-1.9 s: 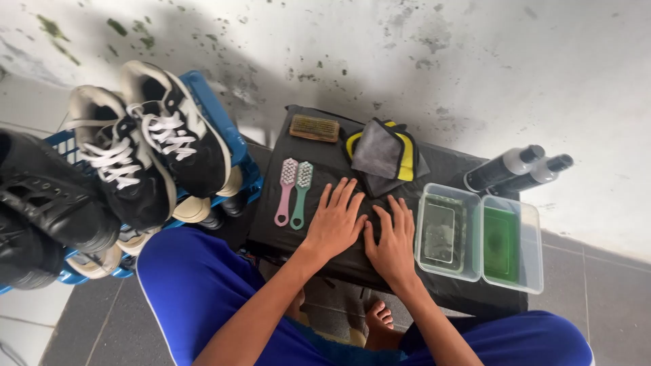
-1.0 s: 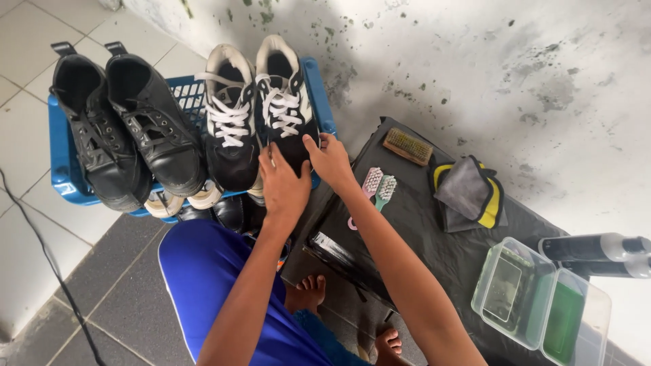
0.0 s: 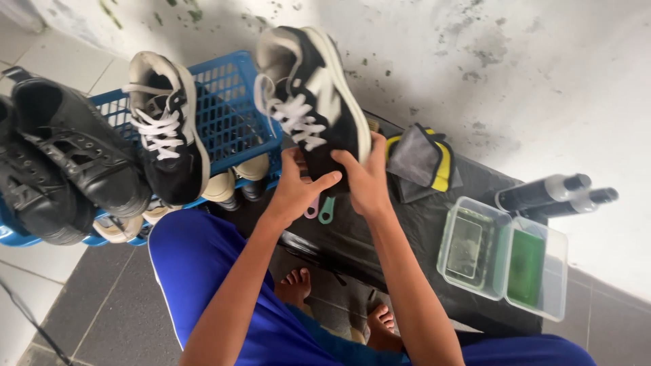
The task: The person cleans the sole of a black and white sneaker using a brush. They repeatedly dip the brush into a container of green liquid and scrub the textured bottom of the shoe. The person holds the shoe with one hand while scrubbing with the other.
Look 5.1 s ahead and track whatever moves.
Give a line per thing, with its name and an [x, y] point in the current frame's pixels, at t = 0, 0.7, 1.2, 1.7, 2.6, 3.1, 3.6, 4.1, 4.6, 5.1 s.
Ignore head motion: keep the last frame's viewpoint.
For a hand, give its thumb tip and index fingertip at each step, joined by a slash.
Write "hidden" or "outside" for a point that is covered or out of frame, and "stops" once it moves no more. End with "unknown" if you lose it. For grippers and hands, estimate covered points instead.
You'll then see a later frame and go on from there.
black and white sneaker: [313, 104] [421, 149] [484, 186] [483, 197] [488, 216] [517, 224] [493, 210] [487, 215] [457, 213] [479, 228]
wooden scrub brush: [373, 126] [373, 126] hidden hidden outside [592, 295] [590, 290] [601, 292] [598, 296] [596, 297]
left hand: [338, 175]/[309, 150] [436, 148]/[379, 133] [453, 187]/[428, 175] [449, 211]/[417, 159] [461, 204]/[426, 166] [482, 205]/[473, 181] [487, 185]/[449, 167] [451, 161]/[450, 174] [425, 165]/[423, 180] [458, 181]/[458, 164]
right hand: [339, 150]/[358, 134] [376, 206]/[432, 190] [394, 86]/[410, 46] [376, 128]/[392, 107] outside [579, 292]/[596, 285] [574, 289]/[596, 273] [593, 296]/[605, 279] [611, 301]/[603, 279] [613, 299]/[599, 280]

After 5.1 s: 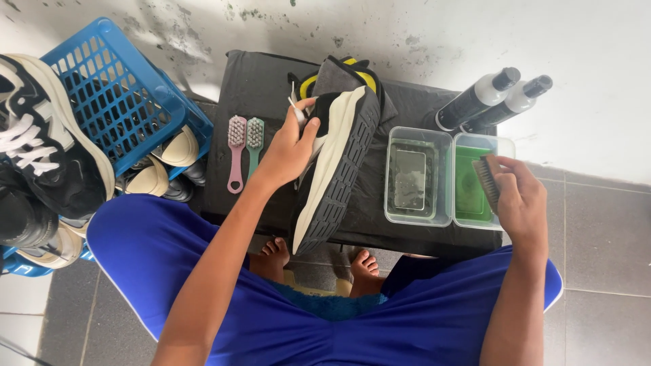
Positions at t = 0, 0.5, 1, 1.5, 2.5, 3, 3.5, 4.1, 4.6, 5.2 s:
black and white sneaker: [334, 168] [337, 170] [314, 177] [322, 185] [324, 193] [323, 190] [324, 192] [327, 196] [325, 198] [335, 198]
wooden scrub brush: [490, 181] [495, 175] [502, 178] [481, 172] [396, 159] [383, 157] [378, 159] [382, 164] [394, 156] [409, 145]
left hand: [312, 124]/[313, 104] [333, 115]/[324, 148] [306, 137]/[306, 116] [310, 130]/[329, 132] [312, 130]/[330, 141] [320, 130]/[338, 146] [322, 130]/[338, 148] [331, 131]/[342, 153] [328, 132]/[339, 153] [344, 134]/[348, 161]
right hand: [505, 176]/[494, 161] [503, 171]/[504, 155] [495, 182]/[507, 160] [487, 174]/[489, 152] [386, 168]/[402, 142] [374, 168]/[389, 142] [370, 171]/[382, 149] [371, 177]/[384, 160] [384, 169]/[395, 147] [398, 161]/[409, 140]

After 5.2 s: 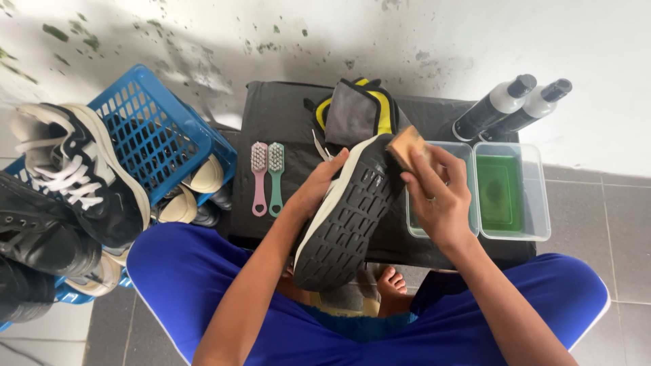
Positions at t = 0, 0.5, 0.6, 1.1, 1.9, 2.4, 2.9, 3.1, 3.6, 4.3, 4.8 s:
black and white sneaker: [348, 211] [344, 219] [346, 224] [342, 221] [345, 221] [342, 224] [340, 221] [341, 222] [341, 220] [340, 217] [337, 215]
wooden scrub brush: [414, 156] [391, 181] [395, 176] [409, 163] [381, 186] [386, 175] [409, 161] [388, 181] [410, 161] [412, 163] [387, 186]
left hand: [352, 149]/[358, 175] [355, 151]/[349, 181] [354, 154]/[350, 186] [350, 151]/[345, 185] [352, 154]/[350, 180] [348, 156]/[343, 188] [347, 153]/[345, 183] [351, 152]/[343, 186] [337, 158]/[349, 179] [334, 147]/[346, 171] [327, 150]/[345, 167]
right hand: [405, 171]/[414, 151] [384, 200]/[394, 174] [389, 196]/[397, 174] [400, 183]/[410, 160] [378, 205]/[379, 187] [385, 193]/[387, 174] [401, 177]/[412, 154] [388, 196]/[388, 180] [404, 184]/[412, 157] [408, 179]/[414, 161] [388, 202]/[387, 186]

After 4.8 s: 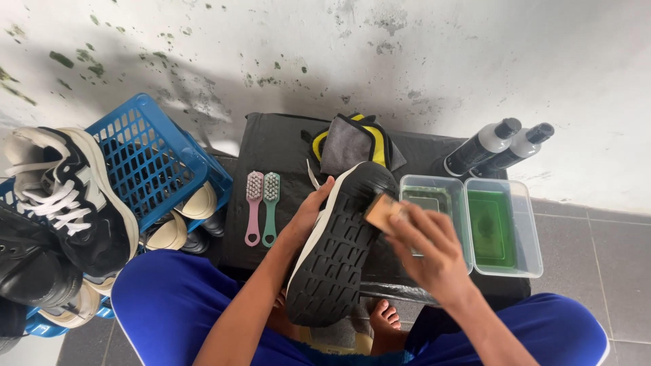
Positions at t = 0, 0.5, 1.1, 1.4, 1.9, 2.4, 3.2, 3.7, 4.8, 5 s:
wooden scrub brush: [390, 218] [407, 203] [399, 206] [397, 215] [405, 209] [385, 239] [488, 183] [495, 210] [503, 202] [435, 206]
left hand: [330, 178]/[347, 195] [333, 180]/[349, 197] [330, 180]/[348, 193] [319, 178]/[342, 187] [317, 175]/[342, 180] [316, 178]/[338, 179] [325, 178]/[349, 185] stops
right hand: [390, 233]/[390, 218] [403, 218]/[406, 201] [398, 222]/[402, 207] [396, 230]/[398, 213] [407, 222]/[407, 207] [386, 248]/[383, 238] [485, 208]/[496, 183] [493, 222]/[501, 204] [497, 217]/[506, 193] [433, 229]/[441, 205]

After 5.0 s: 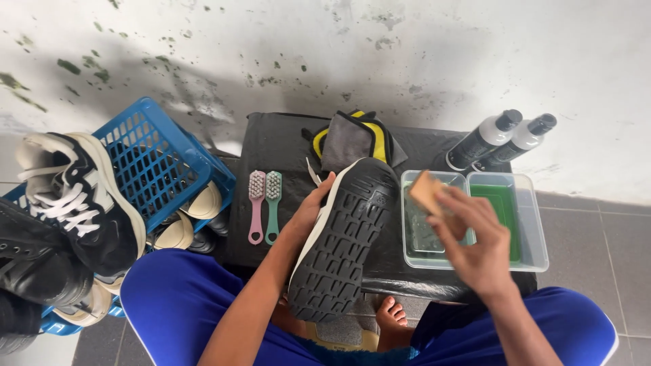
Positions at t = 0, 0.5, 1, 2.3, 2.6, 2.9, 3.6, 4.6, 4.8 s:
wooden scrub brush: [431, 197] [403, 201] [382, 232] [357, 256] [358, 257] [362, 252] [382, 206] [393, 193] [380, 209]
left hand: [324, 177]/[346, 184] [319, 177]/[342, 180] [326, 174]/[344, 182] [327, 178]/[348, 182] [325, 178]/[324, 215] [328, 198]/[322, 189] [357, 260]/[316, 211] [353, 259]/[314, 201] [353, 260]/[312, 201]
right hand: [429, 220]/[436, 195] [405, 214]/[404, 197] [391, 253]/[383, 228] [362, 274]/[355, 254] [362, 274]/[355, 254] [364, 273]/[358, 250] [387, 227]/[385, 206] [397, 212]/[392, 193] [387, 230]/[378, 212]

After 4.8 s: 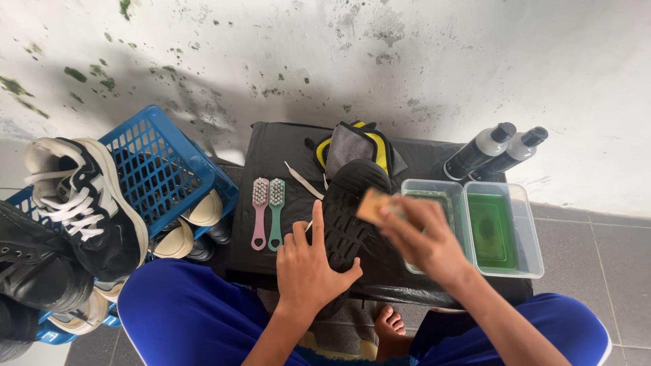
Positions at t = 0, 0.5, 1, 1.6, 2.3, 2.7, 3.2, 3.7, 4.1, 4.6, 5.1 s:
wooden scrub brush: [380, 210] [396, 200] [381, 216] [434, 189] [494, 213] [464, 196] [391, 214] [392, 214] [392, 216] [369, 245] [388, 218]
left hand: [354, 261]/[315, 202] [355, 257]/[312, 209] [355, 255]/[313, 208] [350, 255]/[307, 208] [358, 257]/[315, 209] [356, 259]/[313, 212] stops
right hand: [387, 231]/[379, 213] [399, 218]/[393, 200] [388, 237]/[380, 217] [440, 211]/[440, 185] [497, 220]/[497, 203] [467, 210]/[469, 189] [397, 232]/[395, 201] [399, 234]/[392, 209] [399, 236]/[391, 212] [380, 263]/[366, 243] [394, 233]/[386, 215]

